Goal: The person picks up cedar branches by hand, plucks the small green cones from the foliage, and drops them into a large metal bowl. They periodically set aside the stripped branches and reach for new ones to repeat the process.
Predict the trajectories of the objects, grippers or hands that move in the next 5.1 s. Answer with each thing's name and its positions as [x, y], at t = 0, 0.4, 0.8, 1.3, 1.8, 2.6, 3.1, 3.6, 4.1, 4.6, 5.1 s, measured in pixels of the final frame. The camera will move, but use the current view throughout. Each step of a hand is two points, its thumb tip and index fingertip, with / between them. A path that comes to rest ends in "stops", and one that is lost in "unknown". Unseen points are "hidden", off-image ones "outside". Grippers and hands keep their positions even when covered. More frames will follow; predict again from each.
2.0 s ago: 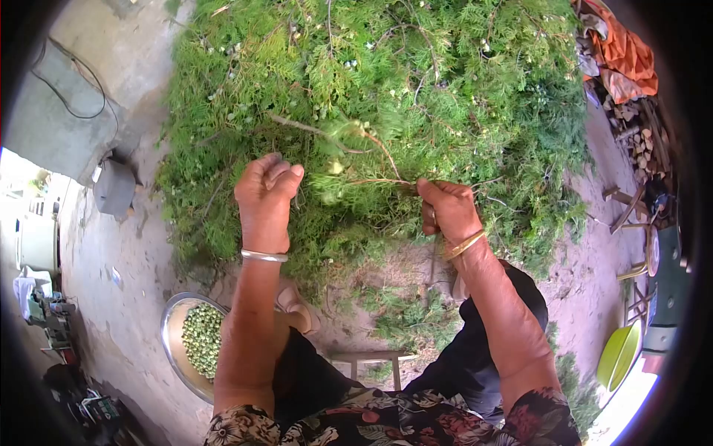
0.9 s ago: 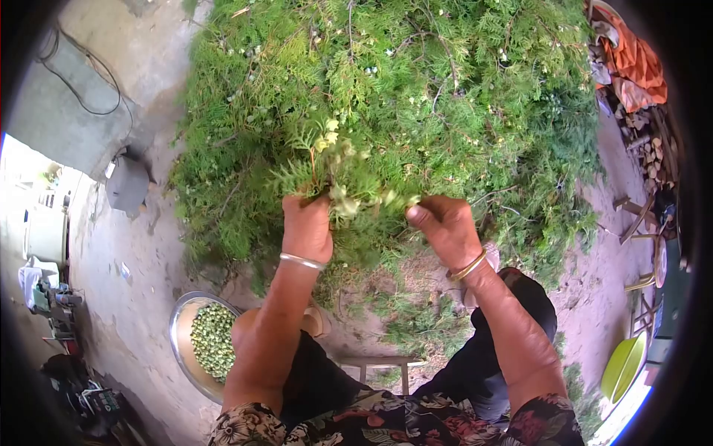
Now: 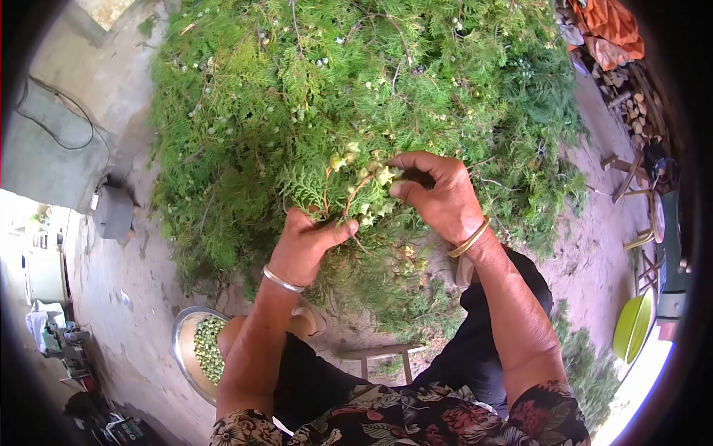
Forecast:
cedar sprig: [348, 201] [345, 205] [331, 203] [334, 200] [335, 206] [345, 218] [341, 231] [326, 216] [333, 206] [334, 213] [342, 214]
handful of green cones: hidden hidden hidden [421, 176] hidden hidden [480, 138] [434, 172] [413, 183] [395, 193] [378, 202]
left hand: [353, 222]/[355, 214] [353, 217]/[347, 206] [341, 216]/[337, 206] [343, 227]/[341, 212] [325, 219]/[330, 212] [346, 229]/[345, 219] [340, 248]/[342, 237] [329, 216]/[330, 209] [353, 216]/[353, 202] [358, 220]/[353, 218] [359, 231]/[359, 223]
right hand: [398, 185]/[397, 168] [422, 151]/[413, 163] [382, 194]/[390, 184] [428, 150]/[420, 170] [395, 174]/[395, 183] [408, 164]/[402, 183] [483, 130]/[480, 141] [442, 152]/[424, 155] [364, 201]/[362, 188] [364, 210]/[364, 201] [370, 208]/[368, 195]

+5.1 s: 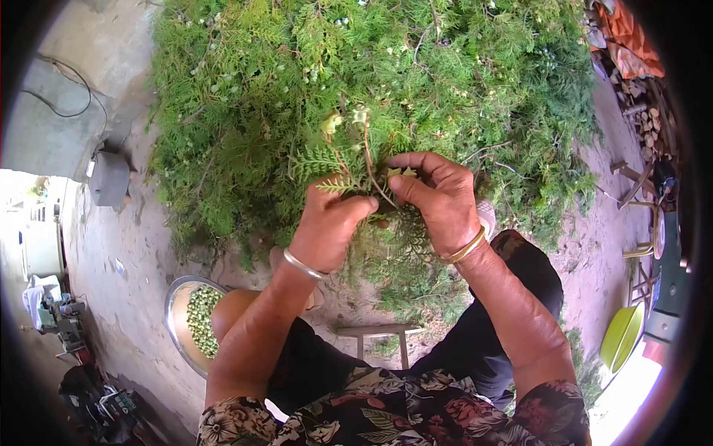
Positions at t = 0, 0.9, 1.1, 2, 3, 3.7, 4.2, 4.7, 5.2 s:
cedar sprig: [362, 184] [377, 187] [382, 181] [369, 181] [327, 190] [360, 201] [326, 191] [359, 207] [366, 191]
handful of green cones: [403, 174] hidden hidden hidden [430, 166] [456, 156] [475, 148] [448, 172] hidden
left hand: [381, 206]/[381, 195] [382, 204]/[385, 199] [383, 201]/[388, 191] [377, 195]/[379, 193] [310, 178]/[313, 177] [356, 205]/[361, 182] [306, 194]/[297, 174] [349, 215]/[359, 194] [366, 220]/[368, 200]
right hand: [394, 180]/[392, 166] [405, 183]/[405, 180] [416, 167]/[413, 170] [429, 149]/[422, 156] [440, 141]/[426, 147] [406, 179]/[409, 178] [479, 124]/[450, 128] [416, 186]/[408, 169] [421, 189]/[420, 176]

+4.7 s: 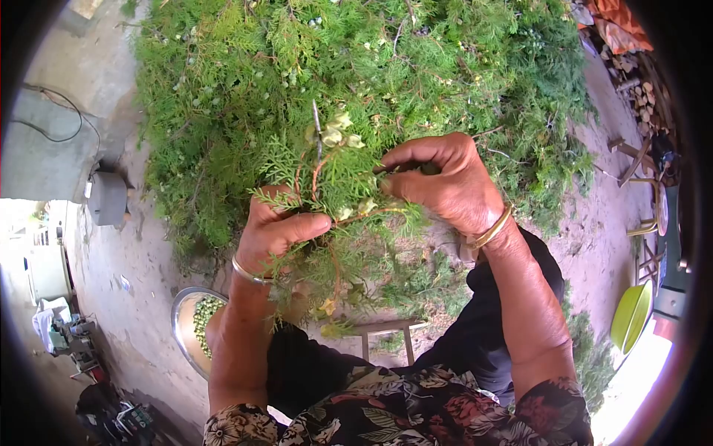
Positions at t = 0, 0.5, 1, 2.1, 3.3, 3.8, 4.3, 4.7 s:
cedar sprig: [334, 212] [341, 195] [353, 237] [351, 415] [333, 372] [316, 417] [312, 388] [328, 379]
handful of green cones: [423, 168] hidden hidden [526, 325] hidden hidden hidden hidden
left hand: [325, 221]/[334, 198] [343, 225]/[345, 203] [347, 254]/[327, 239] [349, 417]/[324, 413] [324, 368]/[330, 361] [306, 418]/[313, 410] [319, 398]/[316, 388] [334, 393]/[332, 384]
right hand: [390, 186]/[381, 169] [398, 188]/[397, 174] [391, 226]/[384, 211] [544, 311]/[531, 305] outside/[196, 433] outside outside/[401, 443] [351, 430]/[350, 421]

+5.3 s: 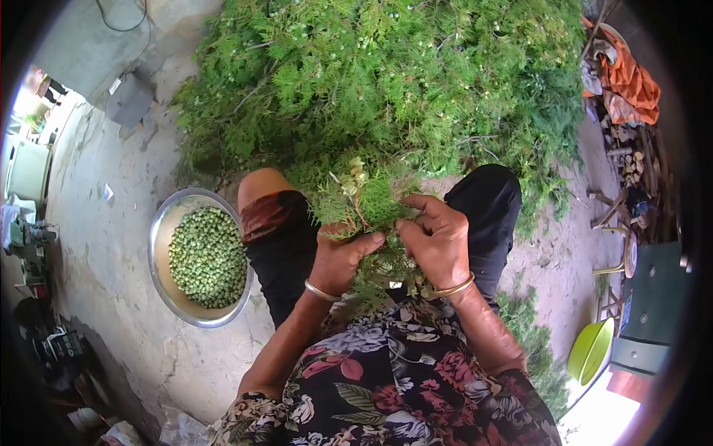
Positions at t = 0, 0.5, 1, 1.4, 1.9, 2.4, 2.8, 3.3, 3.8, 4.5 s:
left hand: [376, 239]/[381, 228] [385, 236]/[385, 229] [374, 228]/[375, 226] [378, 232]/[380, 225] [381, 224]/[380, 218] [369, 230]/[369, 228] [371, 233]/[367, 230] [372, 235]/[365, 235] [361, 234]/[356, 231] [373, 242]/[369, 238]
right hand: [403, 222]/[405, 206] [431, 200]/[426, 203] [386, 222]/[391, 207] [392, 223]/[398, 215] [404, 195]/[399, 198] [424, 171]/[417, 171] [378, 194]/[382, 192] [455, 146]/[440, 149] [405, 163]/[404, 174] [382, 209]/[388, 213]

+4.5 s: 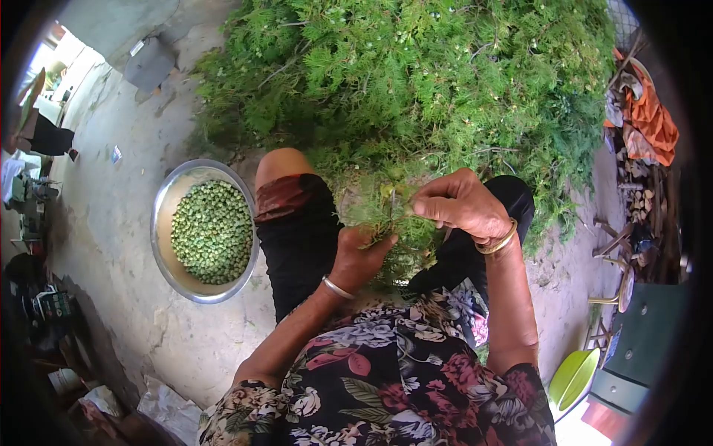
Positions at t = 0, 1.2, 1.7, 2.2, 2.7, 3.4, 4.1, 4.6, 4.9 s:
cedar sprig: [390, 221] [361, 231] [368, 206] [390, 214] [394, 216] [388, 212] [381, 218] [351, 207] [359, 204]
handful of green cones: hidden hidden hidden hidden hidden [476, 231] [489, 227] [498, 224] [453, 243]
left hand: [394, 239]/[391, 234] [376, 233]/[372, 229] [366, 218]/[365, 211] [393, 233]/[389, 229] [399, 237]/[397, 231] [384, 226]/[378, 218] [386, 228]/[383, 213] [354, 219]/[351, 202] [359, 217]/[352, 201]
right hand: [415, 207]/[418, 213] [268, 83]/[254, 77] [447, 231]/[450, 228] [432, 235]/[444, 223] [437, 232]/[451, 217] [484, 204]/[474, 216] [435, 231]/[436, 234] [505, 209]/[492, 203] [452, 212]/[445, 227]

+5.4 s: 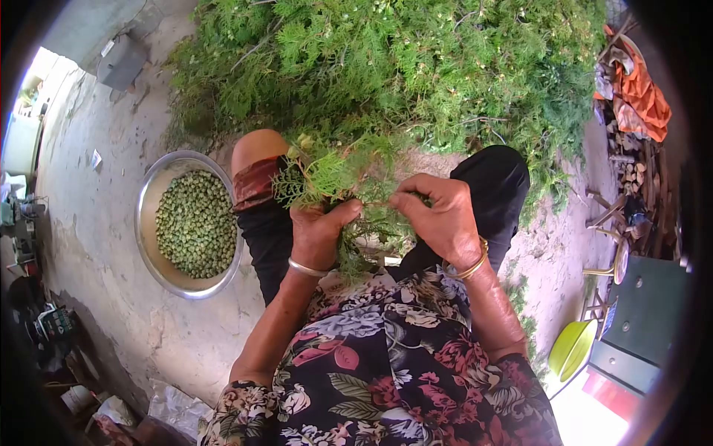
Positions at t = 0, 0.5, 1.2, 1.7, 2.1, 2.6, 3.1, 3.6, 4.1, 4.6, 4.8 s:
cedar sprig: [345, 192] [370, 194] [383, 211] [386, 214] [387, 214] [388, 203] [381, 202] [388, 213] [399, 206] [381, 200] [371, 211]
handful of green cones: [456, 207] [465, 190] hidden hidden hidden [503, 122] [453, 162] [413, 186] [434, 172] [428, 135] [275, 133]
left hand: [357, 203]/[353, 183] [371, 214]/[365, 201] [392, 231]/[386, 223] [393, 233]/[385, 227] [394, 232]/[387, 222] [379, 230]/[376, 225] [379, 222]/[377, 215] [388, 231]/[385, 220] [392, 226]/[385, 222] [369, 211]/[367, 199] [364, 196]/[360, 184]
right hand: [394, 204]/[402, 199] [465, 149]/[455, 165] [397, 170]/[395, 159] [390, 170]/[395, 159] [389, 168]/[392, 160] [505, 99]/[489, 91] [466, 122]/[437, 139] [396, 192]/[393, 174] [421, 169]/[422, 159] [441, 80]/[418, 102] [280, 65]/[243, 110]

